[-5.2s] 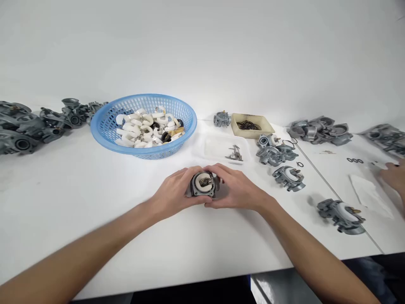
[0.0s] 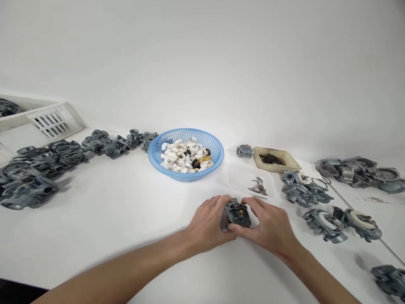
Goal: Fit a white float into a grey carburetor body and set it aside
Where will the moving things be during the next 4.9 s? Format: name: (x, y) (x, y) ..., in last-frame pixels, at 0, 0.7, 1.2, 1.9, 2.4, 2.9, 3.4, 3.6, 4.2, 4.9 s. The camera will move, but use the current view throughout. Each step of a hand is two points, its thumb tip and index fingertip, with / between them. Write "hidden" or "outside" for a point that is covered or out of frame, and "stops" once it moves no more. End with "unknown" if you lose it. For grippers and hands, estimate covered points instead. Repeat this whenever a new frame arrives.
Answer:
white plastic float: hidden hidden hidden (243, 206) (241, 205) (236, 212) stops
left hand: (232, 230)/(232, 202) (239, 233)/(234, 201) (237, 229)/(237, 203) (230, 226)/(235, 198) (236, 232)/(235, 204) (233, 233)/(237, 203) (232, 221)/(236, 207) (233, 222)/(237, 207) stops
right hand: (233, 219)/(243, 203) (179, 151)/(180, 146) (175, 148)/(178, 142) (246, 214)/(242, 196) (243, 214)/(242, 197) (236, 223)/(237, 203) (250, 208)/(243, 199) (249, 205)/(242, 201) (263, 184)/(262, 182) (256, 189)/(255, 183)

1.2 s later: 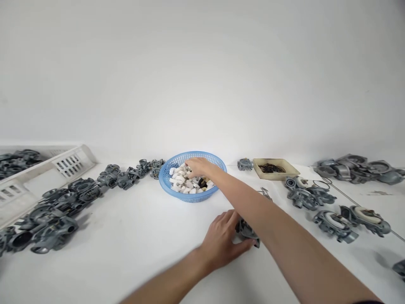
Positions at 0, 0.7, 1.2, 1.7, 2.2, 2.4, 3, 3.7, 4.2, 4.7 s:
white plastic float: hidden (253, 216) (251, 216) (248, 223) stops
left hand: (252, 240)/(247, 215) (245, 238)/(244, 209) (251, 243)/(245, 215) (249, 245)/(247, 214) (246, 233)/(247, 218) stops
right hand: (183, 171)/(184, 165) (257, 224)/(250, 206) (254, 224)/(250, 207) (250, 234)/(247, 214) (260, 217)/(252, 210) (259, 214)/(251, 211) (268, 192)/(267, 191) (263, 198)/(261, 192) (264, 198)/(262, 193) (259, 184)/(262, 184)

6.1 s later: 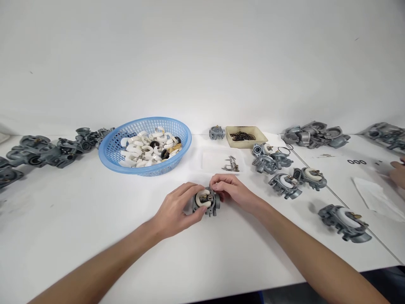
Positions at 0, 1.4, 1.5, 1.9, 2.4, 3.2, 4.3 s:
left hand: (204, 206)/(206, 191) (204, 206)/(205, 191) (204, 206)/(205, 191) (207, 209)/(205, 191) (212, 216)/(206, 191) (204, 206)/(204, 188) (202, 201)/(204, 191)
right hand: (212, 187)/(212, 191) (212, 202)/(208, 189) (212, 201)/(208, 189) (212, 202)/(208, 190) (211, 199)/(209, 195) (212, 205)/(208, 191) (210, 206)/(207, 194)

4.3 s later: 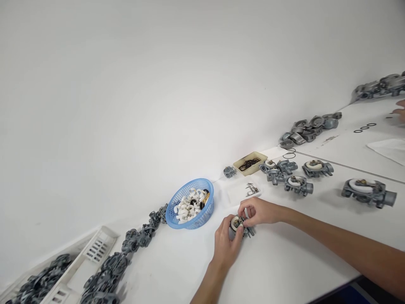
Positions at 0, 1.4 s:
grey carburetor body: (239, 225) (314, 142)
white plastic float: (237, 223) (316, 138)
left hand: (239, 226)/(238, 219) (231, 221)/(229, 228)
right hand: (245, 226)/(240, 219) (309, 147)/(306, 142)

